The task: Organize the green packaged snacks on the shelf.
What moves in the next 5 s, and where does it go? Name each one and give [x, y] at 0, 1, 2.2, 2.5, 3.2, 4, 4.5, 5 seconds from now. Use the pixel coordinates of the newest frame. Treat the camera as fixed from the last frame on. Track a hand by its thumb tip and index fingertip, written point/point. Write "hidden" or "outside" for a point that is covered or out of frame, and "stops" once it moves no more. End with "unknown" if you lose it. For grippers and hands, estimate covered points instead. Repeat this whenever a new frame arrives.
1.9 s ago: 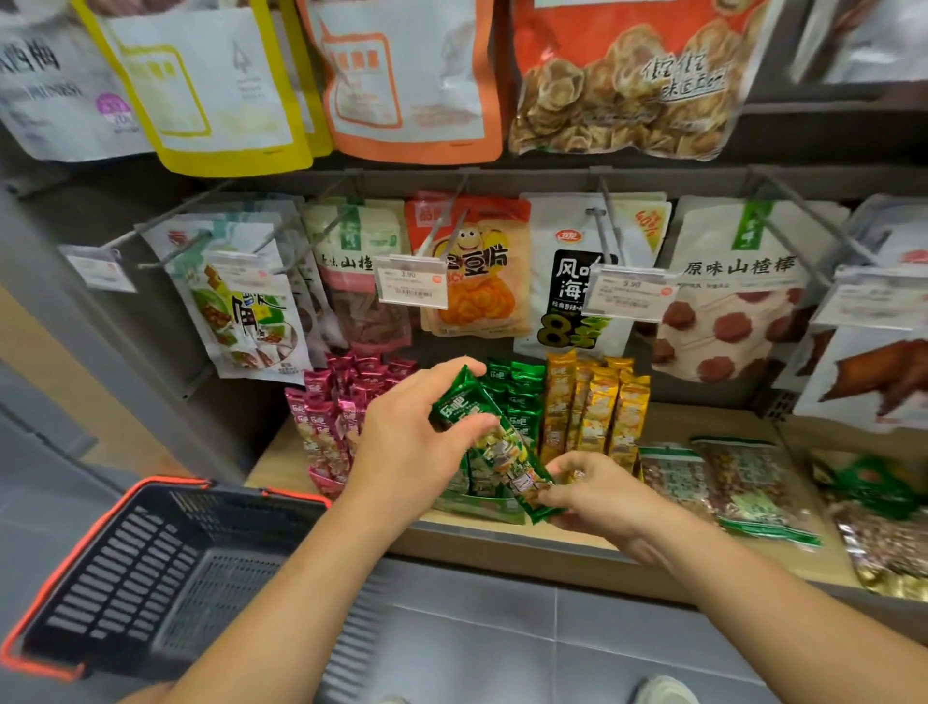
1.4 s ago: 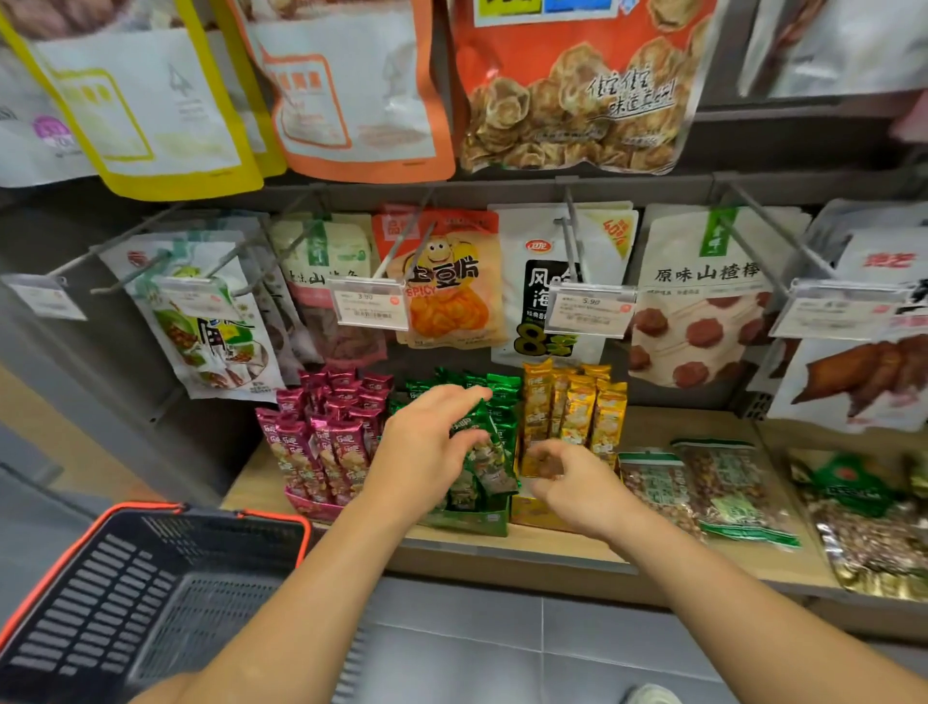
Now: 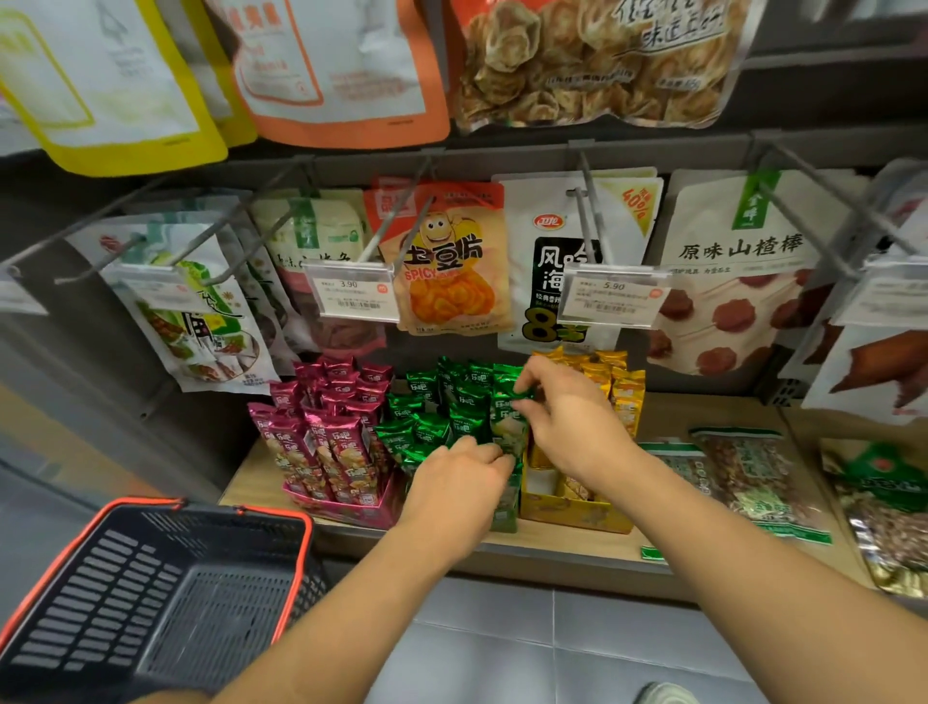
long green snack packet: [509, 424] [508, 674] [488, 649] [496, 667] [468, 591] [416, 493] [453, 550] [560, 480]
left hand: [482, 483]/[506, 456] [447, 525]/[448, 504] [396, 457]/[398, 437] [406, 474]/[417, 464] [391, 442]/[390, 440] [389, 448]/[386, 426] [500, 538]/[486, 493] [516, 554]/[499, 491]
right hand: [512, 397]/[515, 387] [474, 517]/[476, 484] [396, 550]/[390, 516] [397, 563]/[393, 529] [416, 571]/[417, 534] [458, 554]/[447, 534] [461, 521]/[467, 440] [596, 435]/[593, 435]

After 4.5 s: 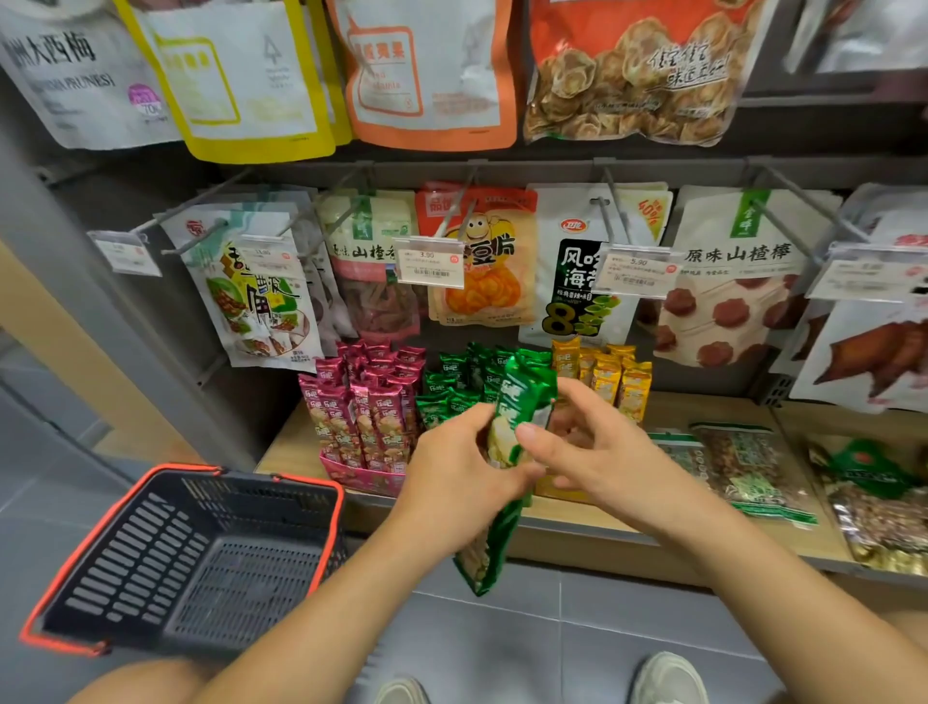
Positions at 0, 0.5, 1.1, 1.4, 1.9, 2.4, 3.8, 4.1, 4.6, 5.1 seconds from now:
long green snack packet: [505, 467] [588, 423] [639, 428] [656, 440] [706, 393] [600, 374] hidden hidden hidden hidden
long green snack packet: hidden hidden hidden hidden hidden hidden [529, 392] [527, 385] [626, 426] [607, 483]
left hand: [540, 464]/[528, 431] [550, 483]/[535, 435] [569, 491]/[549, 449] [569, 520]/[561, 455] [546, 424]/[538, 389] [511, 442]/[523, 434] [520, 435]/[527, 413] [512, 435]/[526, 402] [528, 407]/[539, 382] [574, 380]/[586, 398]
right hand: [524, 425]/[516, 384] [619, 386]/[617, 385] [688, 382]/[688, 374] [704, 420]/[703, 388] [743, 392]/[746, 361] [625, 367]/[627, 329] [538, 382]/[538, 364] [543, 371]/[535, 365] [655, 378]/[642, 369] [592, 421]/[599, 390]

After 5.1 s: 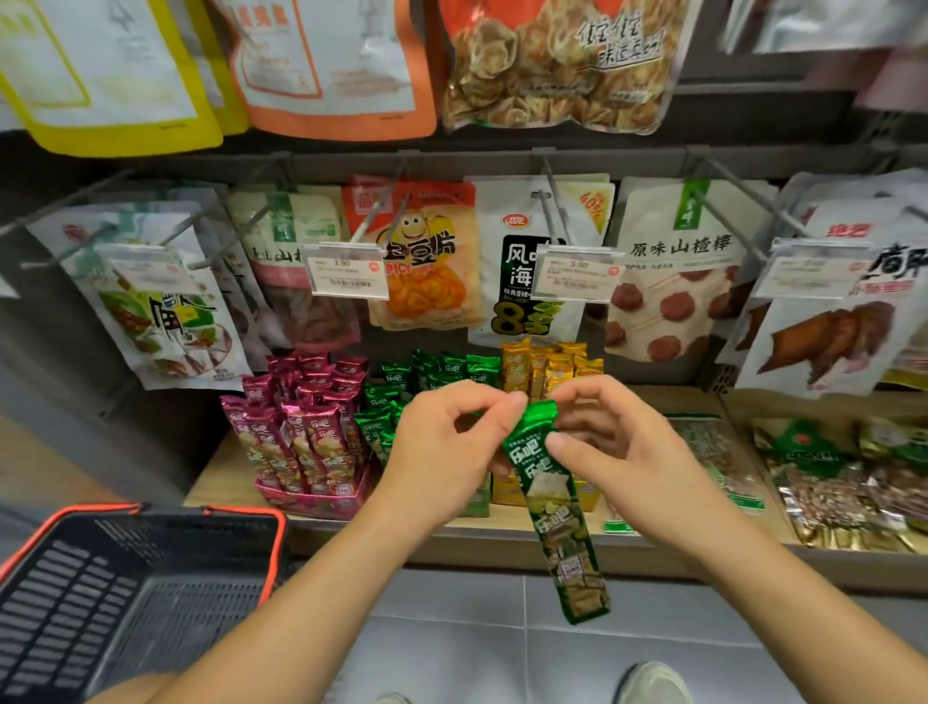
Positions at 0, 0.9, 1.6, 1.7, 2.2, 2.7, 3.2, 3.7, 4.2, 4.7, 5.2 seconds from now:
long green snack packet: [555, 511] [550, 566] [561, 495] [552, 502] [497, 451] [475, 442] [456, 438] [460, 436] [477, 437] [476, 442] [508, 428]
left hand: [517, 396]/[530, 416] [519, 435]/[522, 447] [522, 425]/[502, 401] [504, 410]/[493, 384] [408, 346]/[425, 341] [422, 364]/[425, 383] [440, 399]/[451, 404] [464, 396]/[458, 390] [466, 395]/[475, 381] [449, 380]/[408, 356] [439, 373]/[430, 373]
right hand: [537, 440]/[544, 406] [490, 499]/[494, 461] [504, 488]/[521, 471] [490, 494]/[507, 463] [502, 493]/[498, 479] [516, 524]/[507, 448] [493, 520]/[487, 472] [488, 537]/[509, 471] [485, 551]/[476, 490] [499, 567]/[504, 450] [570, 503]/[568, 446]

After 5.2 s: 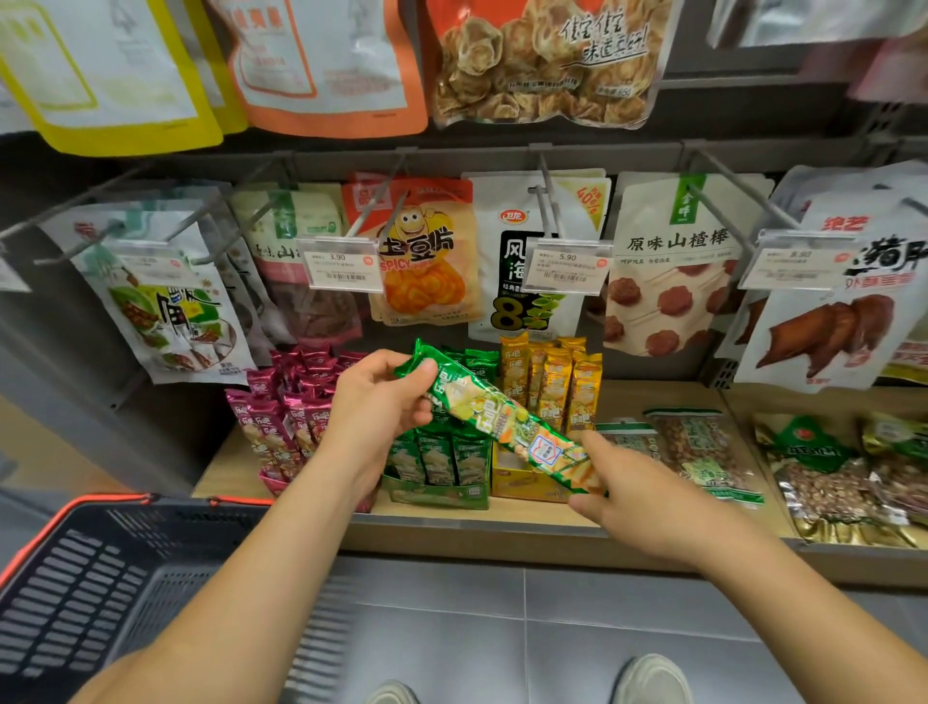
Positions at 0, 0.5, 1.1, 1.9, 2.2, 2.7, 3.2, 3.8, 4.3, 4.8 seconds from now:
long green snack packet: [503, 420] [511, 409] [544, 409] [487, 385] [481, 375] [481, 372] hidden hidden hidden hidden
long green snack packet: hidden hidden hidden hidden hidden hidden [474, 380] [509, 362] [514, 495] [516, 520]
left hand: [435, 365]/[425, 365] [430, 367]/[419, 372] [487, 403]/[483, 352] [475, 446]/[488, 405] [474, 445]/[486, 404] [498, 436]/[486, 372] [484, 449]/[482, 387] [472, 452]/[480, 393] [536, 382]/[551, 381] [463, 402]/[460, 399]
right hand: [562, 493]/[562, 437] [567, 469]/[587, 436] [534, 391]/[522, 350] [490, 357]/[481, 338] [492, 350]/[488, 337] [497, 410]/[476, 389] [464, 375]/[471, 352] [533, 371]/[501, 334] [571, 391]/[580, 361] [472, 395]/[466, 380]

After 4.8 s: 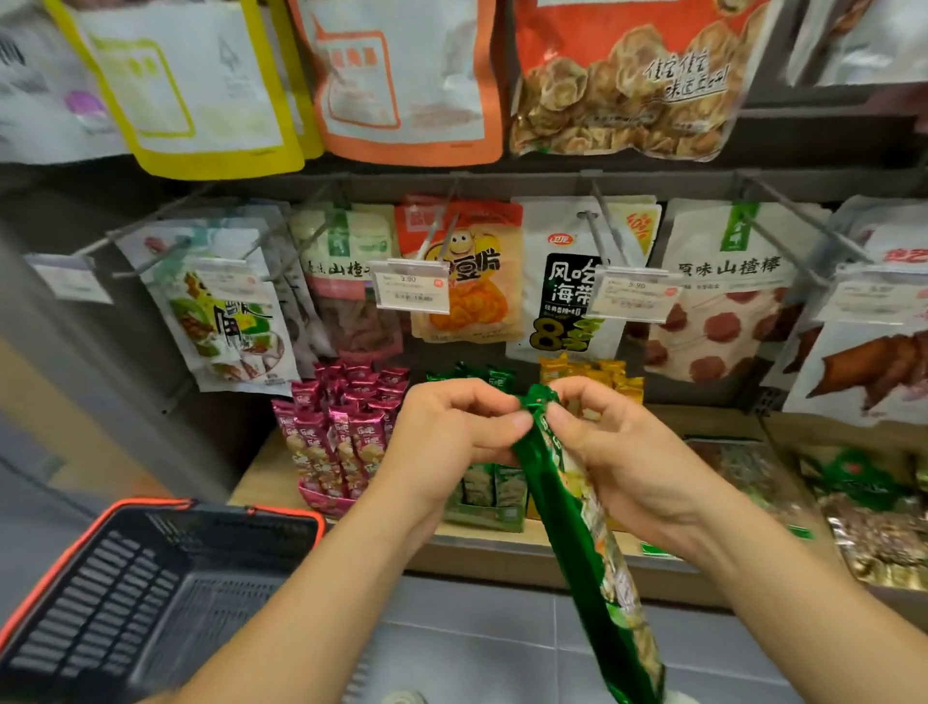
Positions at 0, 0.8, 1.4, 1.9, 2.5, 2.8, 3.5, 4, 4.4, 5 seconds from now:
long green snack packet: [587, 549] [565, 499] [573, 509] [599, 526] [565, 490] [561, 466] [542, 462] [532, 451] [533, 464] [622, 566]
left hand: [527, 426]/[530, 423] [500, 396]/[510, 400] [492, 372]/[509, 378] [511, 416]/[517, 401] [452, 395]/[476, 389] [472, 424]/[493, 412] [496, 415]/[491, 420] [419, 411]/[423, 402] [483, 404]/[458, 410] [596, 491]/[614, 458]
right hand: [541, 420]/[531, 404] [518, 441]/[543, 419] [522, 458]/[550, 413] [527, 476]/[550, 439] [551, 530]/[543, 489] [581, 520]/[569, 444] [572, 520]/[565, 453] [614, 512]/[588, 426] [604, 526]/[572, 465] [600, 465]/[588, 395]

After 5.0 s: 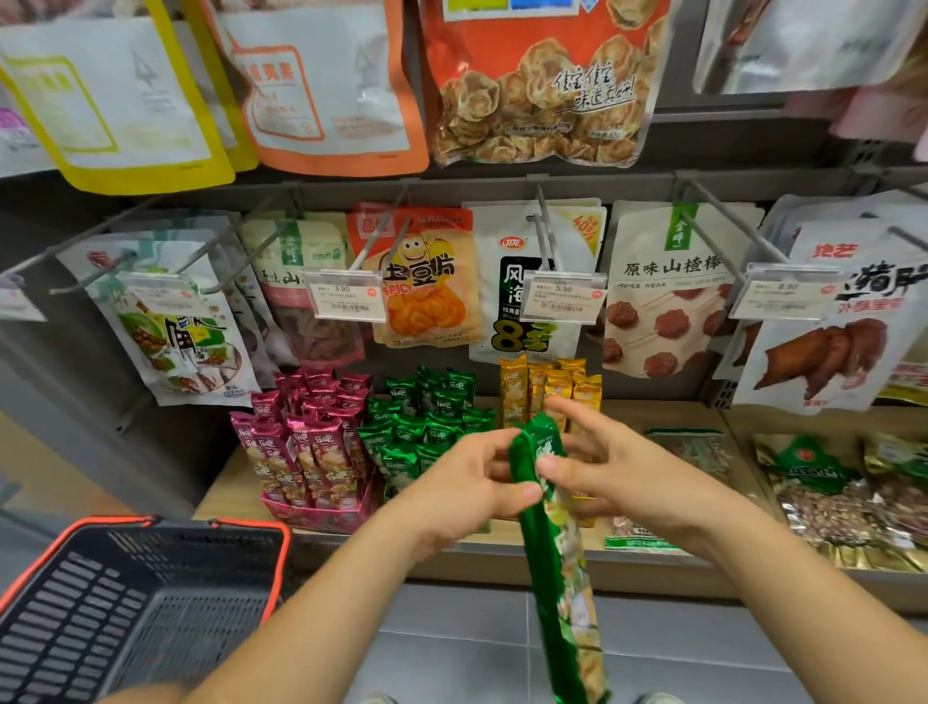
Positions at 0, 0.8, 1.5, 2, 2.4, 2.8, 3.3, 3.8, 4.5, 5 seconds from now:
long green snack packet: [561, 563] [550, 453] [494, 381] [492, 415] [484, 414] hidden hidden hidden hidden hidden
long green snack packet: hidden hidden hidden hidden hidden hidden [442, 464] [420, 512] [446, 512] [467, 527]
left hand: [539, 490]/[556, 457] [541, 460]/[531, 401] [460, 464]/[491, 421] [458, 469]/[490, 426] [455, 466]/[476, 434] [438, 419]/[469, 397] [437, 445]/[440, 445] [366, 393]/[368, 391] [367, 387]/[360, 402] [398, 401]/[395, 395]
right hand: [537, 465]/[531, 397] [550, 438]/[535, 397] [492, 357]/[492, 330] [488, 414]/[485, 399] [478, 412]/[484, 397] [472, 417]/[481, 378] [486, 473]/[475, 447] [453, 405]/[445, 390] [394, 440]/[379, 450] [415, 444]/[395, 455]

